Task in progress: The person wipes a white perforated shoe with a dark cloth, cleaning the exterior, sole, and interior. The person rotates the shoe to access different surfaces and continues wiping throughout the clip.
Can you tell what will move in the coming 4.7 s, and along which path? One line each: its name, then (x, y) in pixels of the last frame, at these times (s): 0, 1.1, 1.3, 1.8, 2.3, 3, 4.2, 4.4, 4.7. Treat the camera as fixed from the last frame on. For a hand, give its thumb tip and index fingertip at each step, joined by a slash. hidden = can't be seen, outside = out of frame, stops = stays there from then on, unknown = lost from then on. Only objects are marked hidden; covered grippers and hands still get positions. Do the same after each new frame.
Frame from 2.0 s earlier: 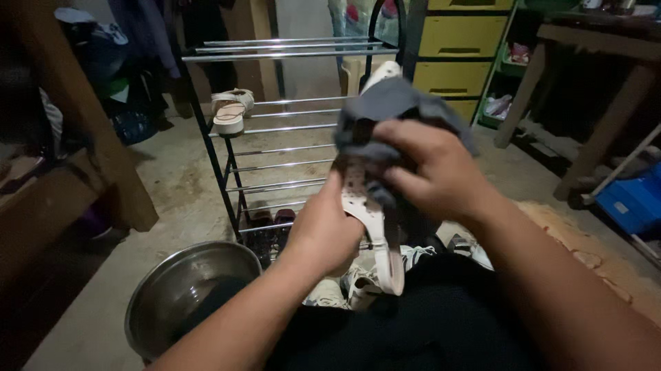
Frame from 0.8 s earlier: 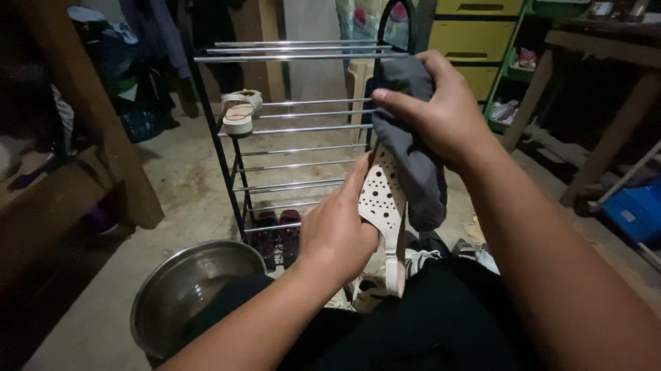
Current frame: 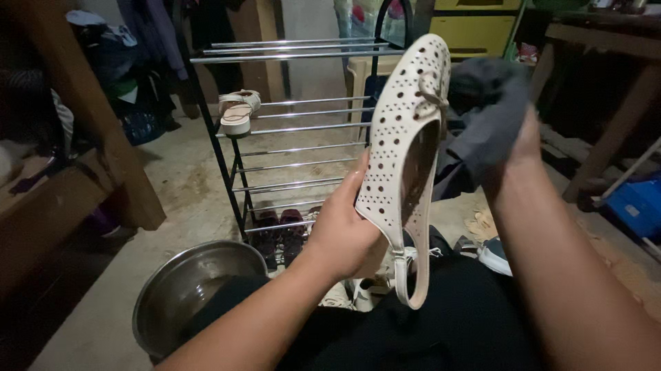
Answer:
white perforated slingback shoe: (405, 160) (382, 178) (368, 180) (371, 183) (375, 178) (379, 168) (359, 165) (365, 149) (365, 162)
dark gray cloth: (480, 122) (418, 142) (399, 160) (404, 142) (405, 137) (408, 126) (406, 136) (408, 156) (401, 143)
left hand: (396, 207)/(380, 146) (378, 212)/(358, 153) (362, 201)/(347, 147) (368, 208)/(351, 154) (363, 207)/(352, 146) (374, 207)/(361, 151) (379, 208)/(377, 169) (368, 207)/(367, 160) (382, 205)/(376, 167)
right hand: (489, 74)/(466, 77) (399, 117)/(409, 74) (383, 162)/(381, 128) (379, 126)/(385, 79) (389, 103)/(383, 49) (396, 85)/(384, 25) (392, 148)/(389, 88) (395, 161)/(392, 116) (386, 174)/(379, 117)

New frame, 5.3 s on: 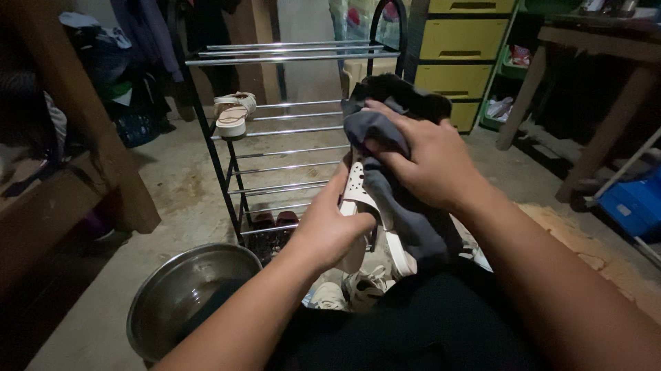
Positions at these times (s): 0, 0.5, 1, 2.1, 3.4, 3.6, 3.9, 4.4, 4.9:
white perforated slingback shoe: (364, 183) (350, 172) (365, 183) (346, 154) (351, 154) (360, 169) (374, 173) (365, 171) (358, 164)
dark gray cloth: (403, 170) (370, 178) (393, 167) (360, 164) (366, 170) (383, 164) (409, 162) (389, 161) (389, 161)
left hand: (367, 217)/(353, 160) (363, 221)/(340, 167) (369, 237)/(345, 159) (348, 212)/(313, 163) (359, 220)/(349, 183) (366, 222)/(346, 173) (374, 234)/(349, 166) (364, 234)/(337, 169) (360, 227)/(327, 164)
right hand: (377, 156)/(364, 109) (352, 212)/(334, 180) (361, 120)/(366, 100) (341, 186)/(333, 160) (355, 211)/(334, 194) (357, 174)/(340, 156) (384, 105)/(382, 86) (359, 187)/(351, 160) (371, 184)/(353, 155)

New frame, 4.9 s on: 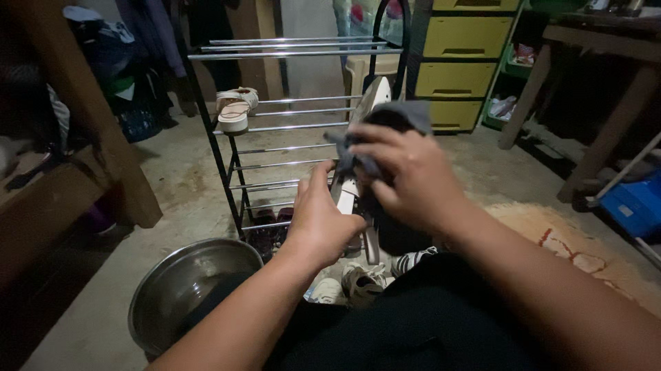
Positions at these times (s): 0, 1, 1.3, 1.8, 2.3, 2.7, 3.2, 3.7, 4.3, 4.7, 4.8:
white perforated slingback shoe: (359, 163) (362, 153) (372, 151) (392, 144) (393, 145) (393, 141) (388, 136) (382, 135) (386, 137) (385, 142) (384, 142)
dark gray cloth: (390, 160) (561, 139) (468, 229) (411, 282) (415, 283) (412, 272) (414, 272) (407, 269) (402, 278) stops
left hand: (361, 225)/(329, 163) (361, 218)/(325, 154) (363, 223)/(337, 156) (355, 227)/(352, 156) (357, 225)/(354, 155) (360, 225)/(355, 157) (364, 225)/(348, 154) stops
right hand: (373, 182)/(355, 153) (594, 119)/(601, 102) (484, 149)/(484, 117) (388, 184)/(379, 168) (384, 186)/(377, 168) (400, 173)/(387, 155) (397, 177)/(385, 163) (380, 178)/(374, 166) (377, 191)/(369, 175) (386, 190)/(376, 176) (385, 197)/(374, 182)

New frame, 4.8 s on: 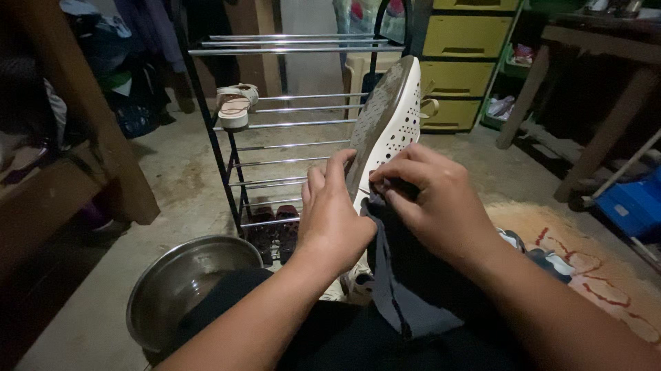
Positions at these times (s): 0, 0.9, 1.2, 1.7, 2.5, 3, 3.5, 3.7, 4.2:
white perforated slingback shoe: (387, 134) (388, 128) (392, 130) (392, 125) (392, 134) (370, 147) (378, 156) (383, 157) (365, 131)
dark gray cloth: (405, 268) (412, 267) (414, 246) (411, 267) (420, 263) (431, 272) (552, 207) (524, 194) (420, 246)
left hand: (361, 224)/(349, 150) (366, 220)/(351, 150) (372, 221)/(357, 150) (367, 218)/(354, 148) (381, 221)/(364, 156) (366, 199)/(364, 151) (363, 193)/(372, 164) (367, 189)/(378, 167) (365, 190)/(354, 151)
right hand: (388, 189)/(378, 174) (379, 184)/(371, 170) (396, 152)/(388, 133) (390, 184)/(379, 172) (402, 173)/(380, 157) (437, 194)/(410, 179) (560, 121)/(553, 129) (559, 114)/(555, 115) (376, 204)/(355, 154)

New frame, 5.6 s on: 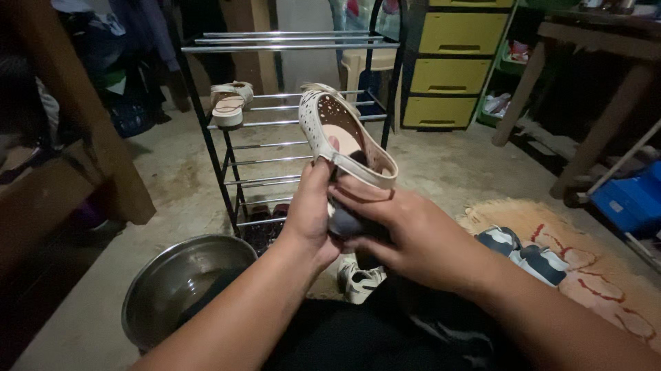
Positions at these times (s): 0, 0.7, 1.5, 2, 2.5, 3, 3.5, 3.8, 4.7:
white perforated slingback shoe: (343, 149) (356, 137) (314, 149) (318, 141) (331, 155) (333, 164) (350, 149) (351, 155) (405, 148)
dark gray cloth: (398, 263) (432, 237) (394, 246) (375, 254) (379, 253) (385, 242) (385, 258) (384, 255) (405, 250)
left hand: (327, 141)/(359, 147) (324, 131)/(376, 142) (315, 148)/(309, 149) (328, 155)/(314, 150) (337, 150)/(334, 154) (299, 129)/(358, 142) (328, 140)/(361, 138) (321, 137)/(357, 141) (359, 220)/(369, 213)
right hand: (351, 250)/(330, 190) (419, 183)/(404, 144) (418, 183)/(404, 192) (365, 199)/(354, 168) (382, 183)/(378, 173) (410, 194)/(373, 150) (383, 170)/(356, 173) (385, 191)/(363, 187) (410, 171)/(387, 169)

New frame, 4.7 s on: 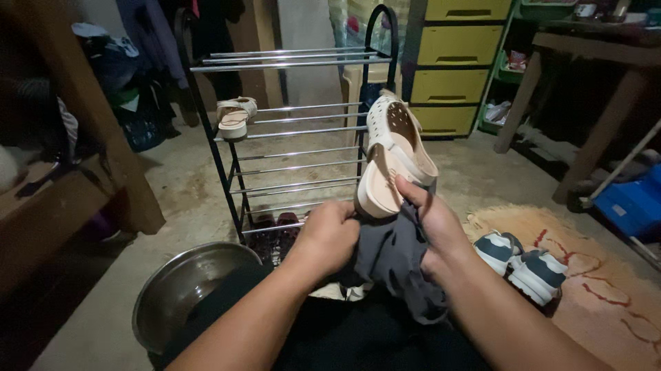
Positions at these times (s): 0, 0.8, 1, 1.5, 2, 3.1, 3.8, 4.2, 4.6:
white perforated slingback shoe: (396, 155) (351, 162) (315, 145) (288, 154) (286, 148) (293, 144) (305, 145) (311, 138) (304, 149)
dark gray cloth: (398, 253) (382, 283) (382, 258) (371, 223) (361, 222) (377, 218) (381, 221) (384, 217) (386, 214)
left hand: (353, 224)/(364, 218) (320, 158)/(357, 166) (301, 151)/(329, 161) (324, 166)/(324, 164) (311, 160)/(320, 152) (309, 154)/(326, 143) (350, 207)/(353, 218) (334, 191)/(343, 197) (299, 152)/(307, 170)
right hand: (400, 176)/(379, 175) (379, 183)/(360, 195) (398, 172)/(382, 191) (351, 182)/(352, 152) (355, 164)/(364, 144) (397, 141)/(379, 144) (394, 145)/(374, 152) (411, 139)/(384, 148) (412, 142)/(383, 156)

